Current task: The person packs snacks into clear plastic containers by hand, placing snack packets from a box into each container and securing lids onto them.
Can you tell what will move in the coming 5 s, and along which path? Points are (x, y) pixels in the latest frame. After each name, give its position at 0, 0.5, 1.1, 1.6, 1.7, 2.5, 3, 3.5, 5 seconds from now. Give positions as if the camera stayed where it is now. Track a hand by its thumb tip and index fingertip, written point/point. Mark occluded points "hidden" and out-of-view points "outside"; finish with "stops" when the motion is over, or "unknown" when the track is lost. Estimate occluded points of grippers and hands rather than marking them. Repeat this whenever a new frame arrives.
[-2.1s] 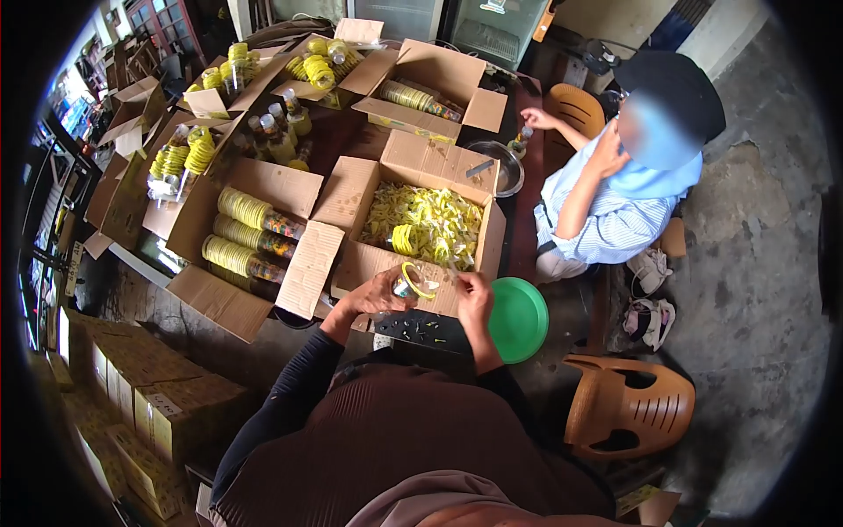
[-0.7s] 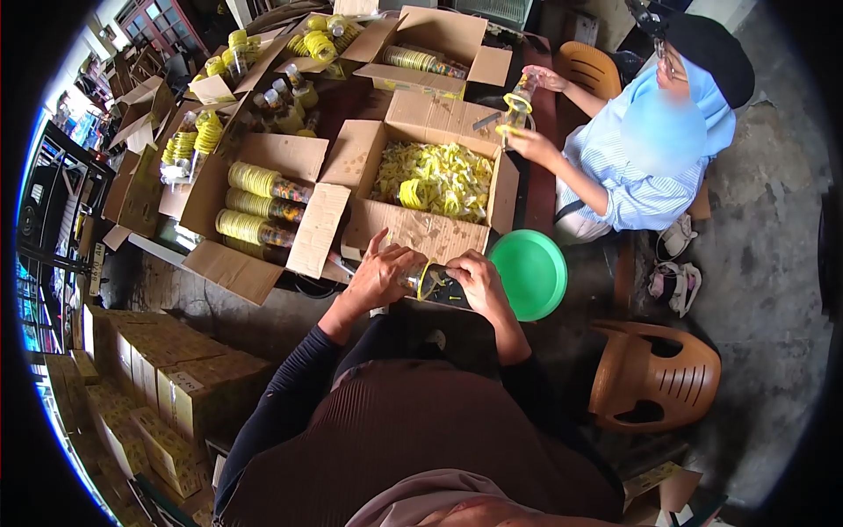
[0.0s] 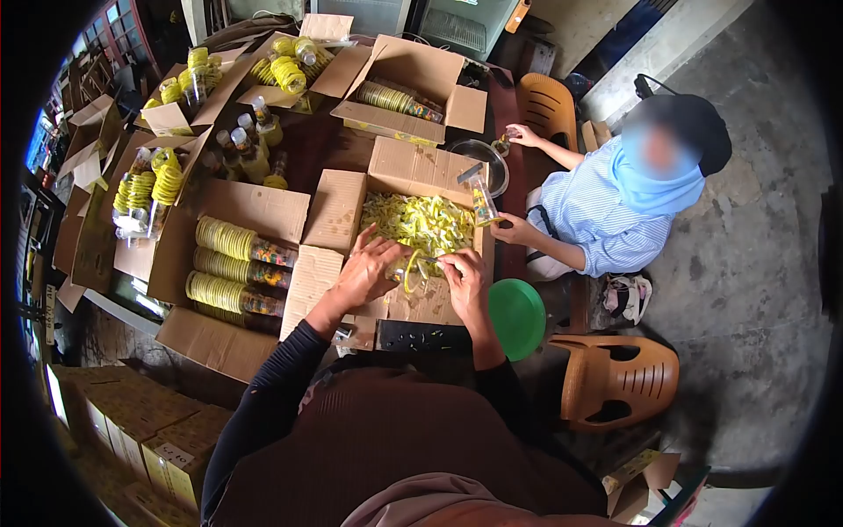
clear plastic cup with yellow rim: (402, 269) (405, 270) (417, 265) (418, 263) (418, 265) (433, 270) (437, 266) (450, 283) (403, 283)
small knife: (432, 260) (431, 271) (446, 256) (460, 260) (462, 265) (478, 282) (476, 275) (470, 270) hidden
left hand: (394, 278)/(408, 248) (400, 277)/(416, 253) (431, 280)/(414, 249) (439, 276)/(415, 246) (439, 274)/(414, 247) (448, 285)/(417, 244) (451, 282)/(428, 244) (459, 300)/(439, 258) (418, 296)/(429, 284)
right hand: (442, 260)/(442, 255) (438, 268)/(439, 265) (450, 261)/(452, 258) (462, 267)/(470, 263) (465, 273)/(474, 271) (476, 279)/(484, 275) (476, 275)/(484, 269) (468, 269)/(473, 265) (454, 288)/(456, 284)

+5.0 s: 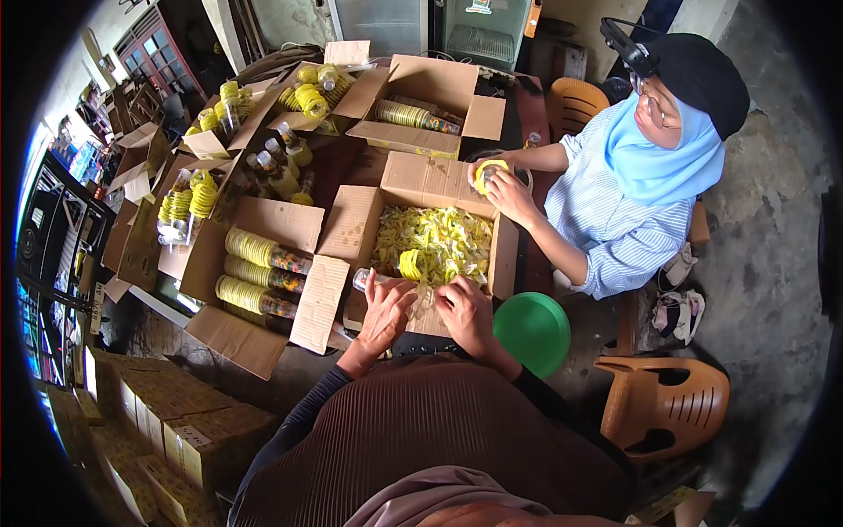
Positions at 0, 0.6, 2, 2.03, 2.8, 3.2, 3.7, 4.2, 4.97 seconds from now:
clear plastic cup with yellow rim: (389, 289) (392, 284) (418, 289) (416, 289) (423, 303) (414, 306) (396, 293) (412, 303) (396, 292)
small knife: hidden hidden hidden hidden (436, 283) (435, 278) (430, 298) (433, 296) (438, 300)
left hand: (406, 303)/(414, 291) (409, 292)/(402, 282) (419, 303)/(415, 293) (418, 302)/(415, 293) (415, 301)/(408, 295) (404, 302)/(399, 290) (404, 310)/(385, 265) (409, 320)/(398, 263) (412, 304)/(389, 254)
right hand: (438, 295)/(440, 291) (440, 290)/(442, 285) (444, 285)/(450, 279) (444, 286)/(449, 280) (438, 288)/(444, 283) (437, 282)/(440, 278) (436, 295)/(442, 288) (428, 293)/(430, 296) (450, 278)/(453, 269)

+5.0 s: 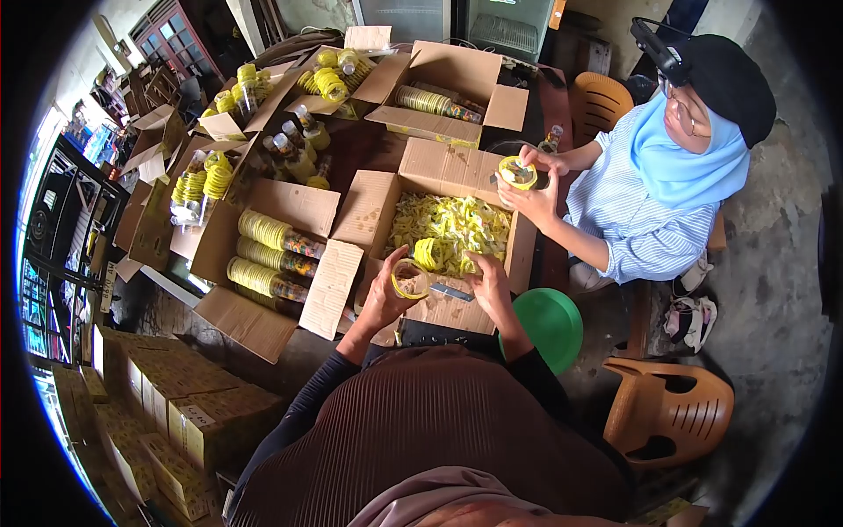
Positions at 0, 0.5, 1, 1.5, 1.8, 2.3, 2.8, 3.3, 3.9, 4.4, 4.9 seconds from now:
clear plastic cup with yellow rim: (410, 281) (414, 281) (411, 275) (413, 278) (422, 271) (405, 263) (418, 267) (433, 280) (419, 278) (398, 268) (397, 271)
small knife: (452, 291) (447, 289) (449, 280) (450, 274) (449, 274) (446, 275) (450, 282) (464, 273) (445, 270) stops
left hand: (425, 294)/(404, 242) (424, 294)/(416, 249) (431, 291)/(410, 248) (416, 282)/(408, 244) (425, 283)/(415, 244) (426, 277)/(402, 239) (436, 279)/(410, 247) (447, 297)/(430, 258) (425, 290)/(408, 253) (413, 291)/(427, 276) (413, 293)/(430, 279)
right hand: (465, 270)/(468, 260) (453, 292)/(459, 274) (461, 281)/(461, 276) (460, 276)/(461, 268) (453, 286)/(452, 281) (452, 287)/(456, 279) (449, 283)/(454, 276) (460, 272)/(466, 266) (455, 281)/(455, 273) (453, 287)/(452, 279) (454, 286)/(454, 281)

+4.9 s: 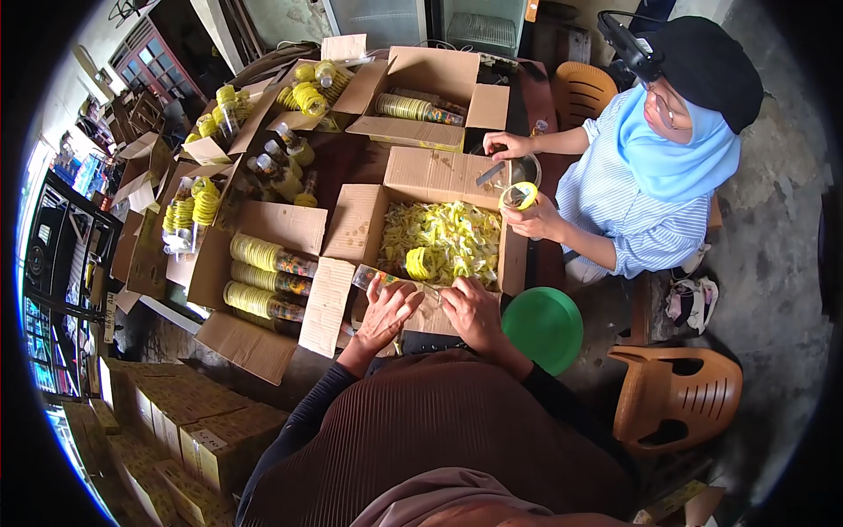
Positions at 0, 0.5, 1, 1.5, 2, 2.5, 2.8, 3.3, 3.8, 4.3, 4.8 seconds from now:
clear plastic cup with yellow rim: (389, 286) (401, 281) (402, 285) (378, 281) (287, 245) (293, 260) (337, 280) (340, 279) (339, 266) (329, 272) (260, 287)
small knife: (433, 289) (441, 278) (440, 277) (452, 274) (457, 286) (453, 286) (455, 292) (448, 301) stops
left hand: (407, 306)/(422, 292) (420, 290)/(386, 263) (422, 295)/(385, 265) (402, 288)/(365, 257) (293, 237)/(265, 226) (296, 255)/(271, 245) (335, 276)/(318, 255) (344, 274)/(321, 256) (330, 259)/(312, 245) (328, 273)/(304, 260) (268, 281)/(240, 276)
right hand: (446, 297)/(446, 292) (452, 288)/(454, 281) (451, 289)/(453, 282) (462, 285)/(463, 279) (464, 292)/(466, 286) (461, 292)/(463, 286) (463, 296)/(464, 291) (457, 306)/(459, 300) stops

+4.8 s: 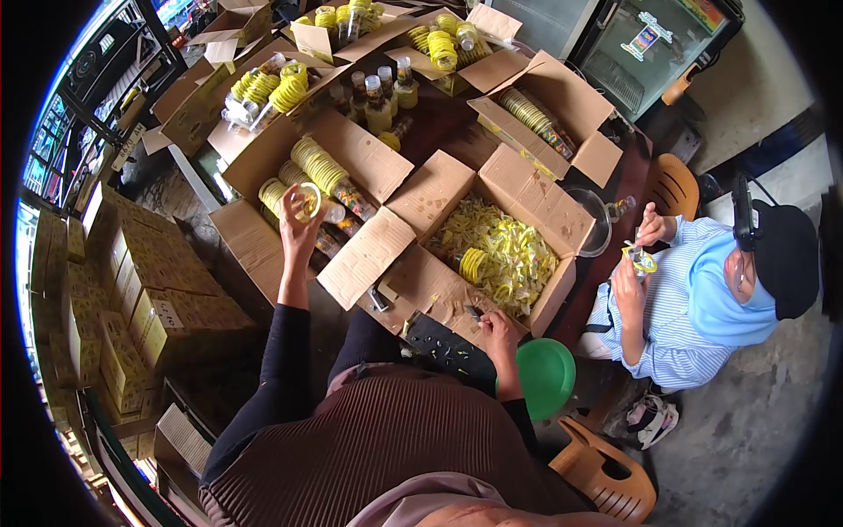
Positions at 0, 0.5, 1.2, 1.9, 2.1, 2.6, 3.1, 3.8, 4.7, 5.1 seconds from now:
clear plastic cup with yellow rim: (314, 206) (354, 220) stops
small knife: (477, 314) (474, 315) (476, 330) (492, 352) (492, 347) (497, 326) (477, 309) (489, 321) stops
clear plastic cup with yellow rim: hidden hidden (479, 269) (471, 252) (475, 256) (480, 241) (484, 269) (511, 294) (545, 457) (536, 421)
short stack of yellow-rimmed cups: (472, 265) (472, 265) (472, 265) (471, 265) (471, 265) (489, 275) stops
left hand: (326, 205)/(298, 184) (358, 236)/(351, 191) (468, 270)/(486, 245) (465, 275)/(481, 242) (466, 271)/(476, 231) (478, 258)/(481, 212) (490, 283)/(483, 233) (518, 287)/(512, 263) (473, 304)/(476, 288) (470, 311)/(473, 294)
right hand: (482, 321)/(485, 318) (480, 321)/(484, 317) (486, 338)/(488, 336) (499, 361)/(504, 358) (500, 356)/(503, 355) (503, 334)/(506, 331) (485, 315)/(490, 311) (489, 321)/(525, 296) (533, 456)/(542, 460) (556, 451)/(558, 447)

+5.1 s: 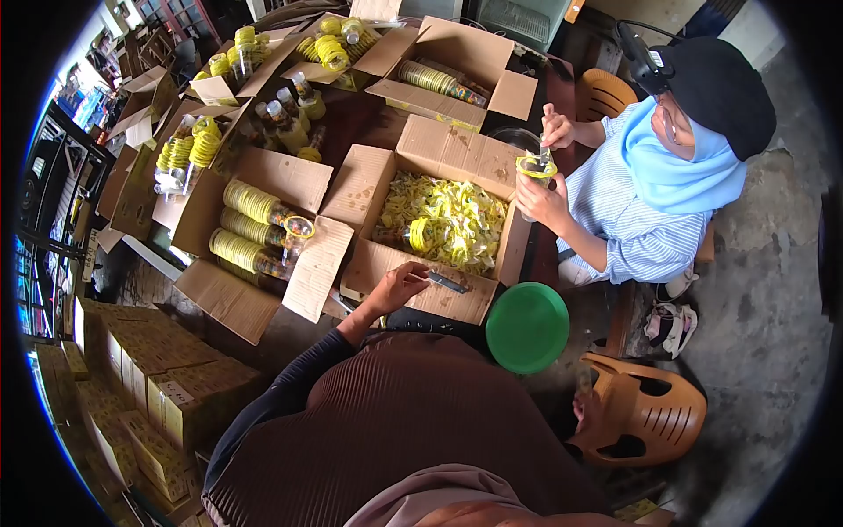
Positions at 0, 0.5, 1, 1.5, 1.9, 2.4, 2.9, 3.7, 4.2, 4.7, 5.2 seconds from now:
clear plastic cup with yellow rim: (544, 367) (450, 268) (435, 279) (429, 292) (437, 291) (408, 258) (420, 273) (429, 283) (408, 265) (418, 275) (423, 277)
left hand: (427, 281)/(426, 265) (464, 297)/(470, 258) (435, 300)/(443, 262) (418, 317)/(439, 285) (426, 304)/(439, 282) (411, 277)/(396, 236) (430, 289)/(422, 243) (424, 300)/(423, 263) (415, 278)/(398, 241) (430, 293)/(418, 251) (425, 297)/(427, 263)
right hand: (579, 390)/(580, 386) (461, 309)/(460, 278) (442, 270)/(456, 256) (436, 275)/(446, 268) (453, 254)/(451, 266) (465, 235)/(475, 228) (434, 252)/(440, 246) (465, 236)/(460, 251) (460, 231)/(471, 222) (424, 261)/(432, 248) (433, 253)/(435, 260)

